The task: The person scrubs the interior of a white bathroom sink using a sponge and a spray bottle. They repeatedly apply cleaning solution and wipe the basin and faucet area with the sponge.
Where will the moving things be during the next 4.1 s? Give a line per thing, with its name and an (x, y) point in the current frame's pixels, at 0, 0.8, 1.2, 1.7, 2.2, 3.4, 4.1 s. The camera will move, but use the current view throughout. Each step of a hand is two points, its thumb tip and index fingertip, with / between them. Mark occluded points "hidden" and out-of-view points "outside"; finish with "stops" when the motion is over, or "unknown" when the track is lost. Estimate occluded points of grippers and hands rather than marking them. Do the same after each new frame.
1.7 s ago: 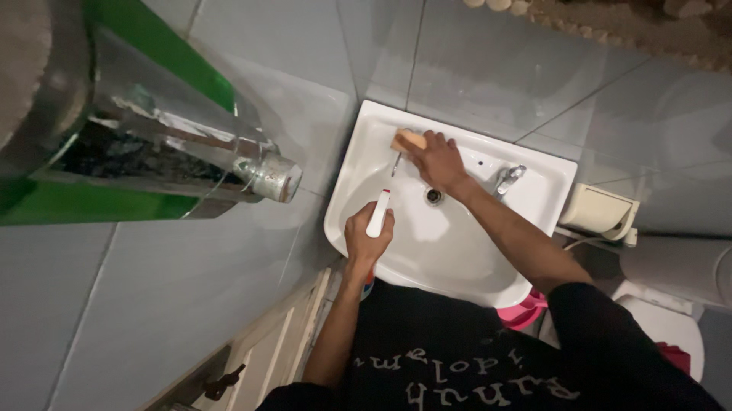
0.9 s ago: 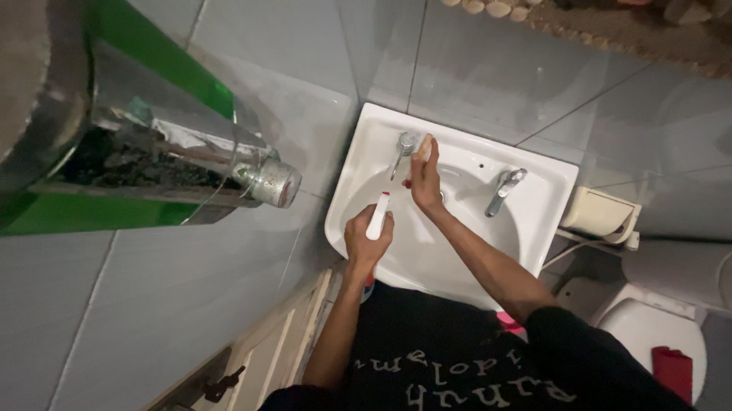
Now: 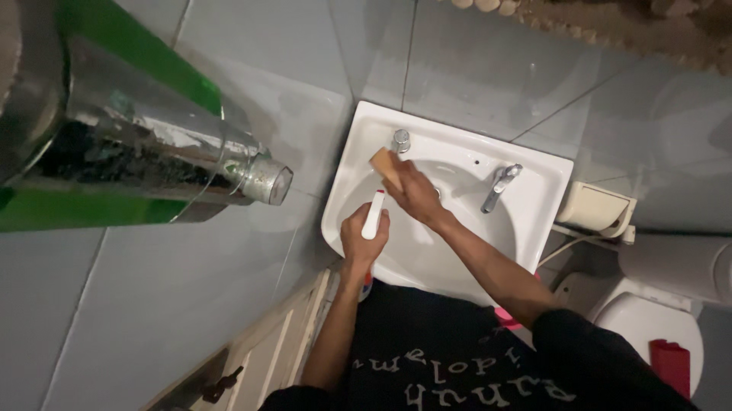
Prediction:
orange scrubbing sponge: (385, 166) (419, 159) (433, 139) (445, 171) (443, 193) (449, 211) (448, 207)
spray bottle with white head and red nozzle: (371, 226) (376, 222) (383, 214) (384, 215) (382, 224) (380, 236) (377, 240)
left hand: (384, 211)/(381, 206) (390, 208)/(388, 205) (396, 201)/(393, 196) (394, 200)/(391, 199) (393, 207)/(389, 200) (391, 216)/(387, 209) (389, 221)/(387, 222)
right hand: (385, 184)/(394, 149) (418, 173)/(426, 148) (434, 153)/(443, 133) (445, 181)/(455, 164) (445, 205)/(454, 188) (448, 224)/(454, 204) (444, 219)/(456, 195)

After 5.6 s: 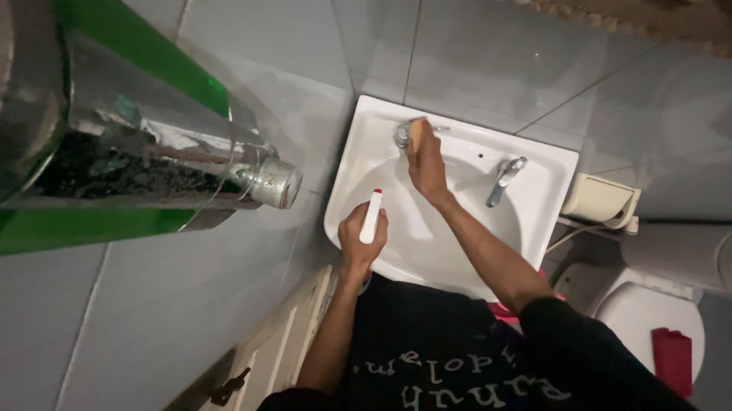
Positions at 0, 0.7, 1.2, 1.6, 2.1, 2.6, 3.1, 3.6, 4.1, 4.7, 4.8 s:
orange scrubbing sponge: (416, 131) (414, 145) (417, 142) (400, 156) (429, 147) (423, 157) (421, 151) (471, 152) (432, 145) (428, 144) (426, 143)
right hand: (409, 144)/(427, 118) (412, 142)/(410, 141) (412, 140)/(411, 139) (397, 154)/(391, 160) (421, 164)/(435, 141) (417, 174)/(427, 151) (412, 168)/(424, 145) (459, 162)/(479, 148) (422, 162)/(436, 140) (415, 160)/(432, 138) (417, 160)/(429, 138)

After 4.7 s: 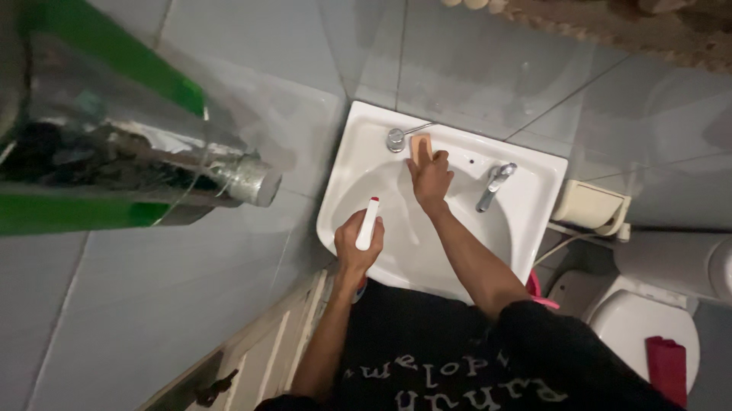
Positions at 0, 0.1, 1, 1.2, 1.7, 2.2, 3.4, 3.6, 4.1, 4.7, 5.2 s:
orange scrubbing sponge: (421, 147) (419, 146) (390, 160) (392, 159) (379, 149) (386, 151) (413, 195) (419, 198) (429, 193) (431, 157) (418, 152)
spray bottle with white head and red nozzle: (365, 236) (363, 236) (359, 240) (359, 242) (358, 243) (357, 241) (370, 214) (375, 206) (380, 201) (373, 202) (371, 204)
left hand: (377, 218)/(372, 211) (375, 217)/(371, 210) (370, 221)/(367, 215) (370, 222)/(366, 215) (368, 224)/(364, 217) (366, 222)/(364, 218) (380, 200)/(377, 189) (387, 192)/(384, 180) (391, 186)/(387, 182) (383, 185)/(379, 183) (381, 186)/(376, 178)
right hand: (408, 163)/(424, 141) (410, 164)/(422, 141) (403, 170)/(392, 151) (401, 171)/(397, 149) (380, 165)/(386, 144) (386, 170)/(393, 145) (412, 210)/(419, 185) (418, 213)/(426, 189) (429, 206)/(438, 187) (428, 172)/(439, 153) (424, 169)/(429, 148)

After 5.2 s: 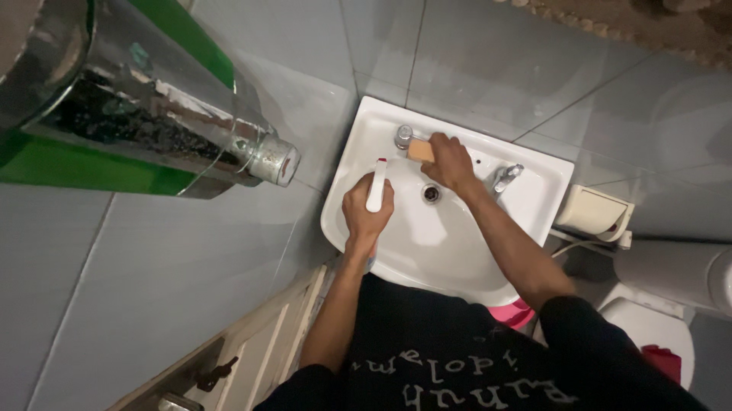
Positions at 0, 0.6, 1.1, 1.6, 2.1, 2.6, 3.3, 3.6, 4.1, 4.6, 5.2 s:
orange scrubbing sponge: (422, 151) (430, 164) (440, 118) (429, 118) (413, 113) (426, 120) (431, 129) (424, 124) (432, 132) (442, 130) (413, 112)
right hand: (427, 168)/(433, 147) (426, 178)/(437, 156) (447, 141)/(447, 121) (451, 143)/(435, 119) (436, 134)/(415, 112) (450, 141)/(432, 119) (454, 143)/(433, 128) (440, 137)/(422, 124) (448, 145)/(430, 135) (461, 147)/(441, 129) (432, 132)/(415, 111)

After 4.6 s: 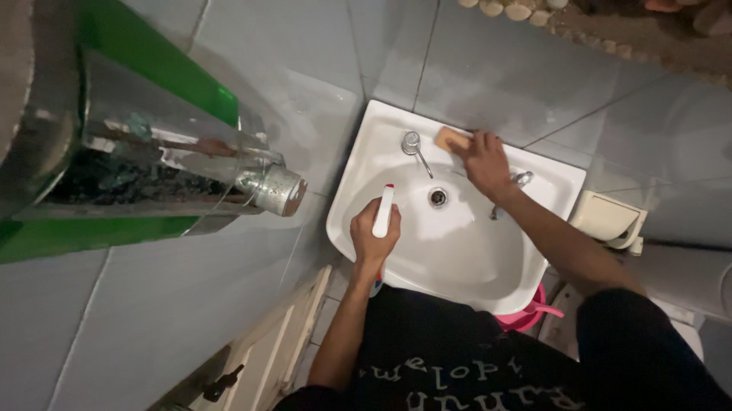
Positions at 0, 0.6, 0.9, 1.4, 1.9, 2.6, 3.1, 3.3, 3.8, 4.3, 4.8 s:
orange scrubbing sponge: (452, 140) (422, 122) (433, 126) (430, 127) (460, 136) (430, 127) (448, 141) (427, 136) (445, 144) (438, 143) (453, 163)
spray bottle with white head and red nozzle: (382, 224) (388, 223) (383, 221) (384, 221) (388, 221) (396, 222) (389, 224) (389, 225) (383, 223) (387, 221) (389, 208)
left hand: (394, 206)/(390, 201) (399, 208)/(395, 202) (396, 206)/(393, 199) (398, 205)/(394, 199) (401, 205)/(398, 201) (409, 206)/(406, 200) (403, 207)/(399, 201) (403, 209)/(400, 204) (396, 207)/(393, 202) (399, 205)/(396, 199) (401, 193)/(396, 194)
right hand: (471, 158)/(451, 140) (441, 142)/(424, 121) (457, 150)/(436, 126) (447, 144)/(432, 125) (483, 154)/(466, 133) (446, 146)/(431, 125) (469, 161)/(449, 141) (446, 152)/(428, 136) (462, 160)/(443, 145) (457, 159)/(436, 143) (461, 185)/(458, 160)

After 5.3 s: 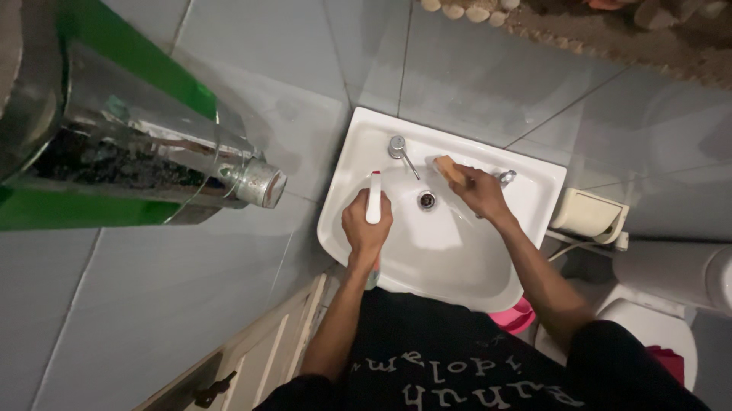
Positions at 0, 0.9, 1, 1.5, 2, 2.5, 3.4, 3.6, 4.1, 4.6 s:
orange scrubbing sponge: (448, 170) (445, 167) (445, 167) (446, 157) (393, 117) (388, 112) (390, 111) (378, 107) (358, 127) (364, 131)
spray bottle with white head and red nozzle: (373, 210) (368, 217) (367, 217) (365, 219) (365, 220) (366, 215) (366, 216) (366, 216) (357, 218) (355, 226)
left hand: (382, 194)/(380, 196) (375, 206)/(367, 188) (375, 201)/(372, 198) (374, 201)/(373, 203) (374, 200)/(370, 192) (374, 195)/(372, 190) (376, 197)/(372, 189) (376, 198)/(372, 190) (364, 196)/(360, 188) (363, 204)/(359, 197)
right hand: (451, 185)/(458, 166) (447, 184)/(449, 163) (449, 184)/(451, 165) (448, 173)/(455, 147) (411, 139)/(398, 117) (400, 129)/(397, 116) (399, 122)/(400, 111) (390, 118)/(385, 104) (365, 150)/(361, 126) (360, 158)/(366, 129)

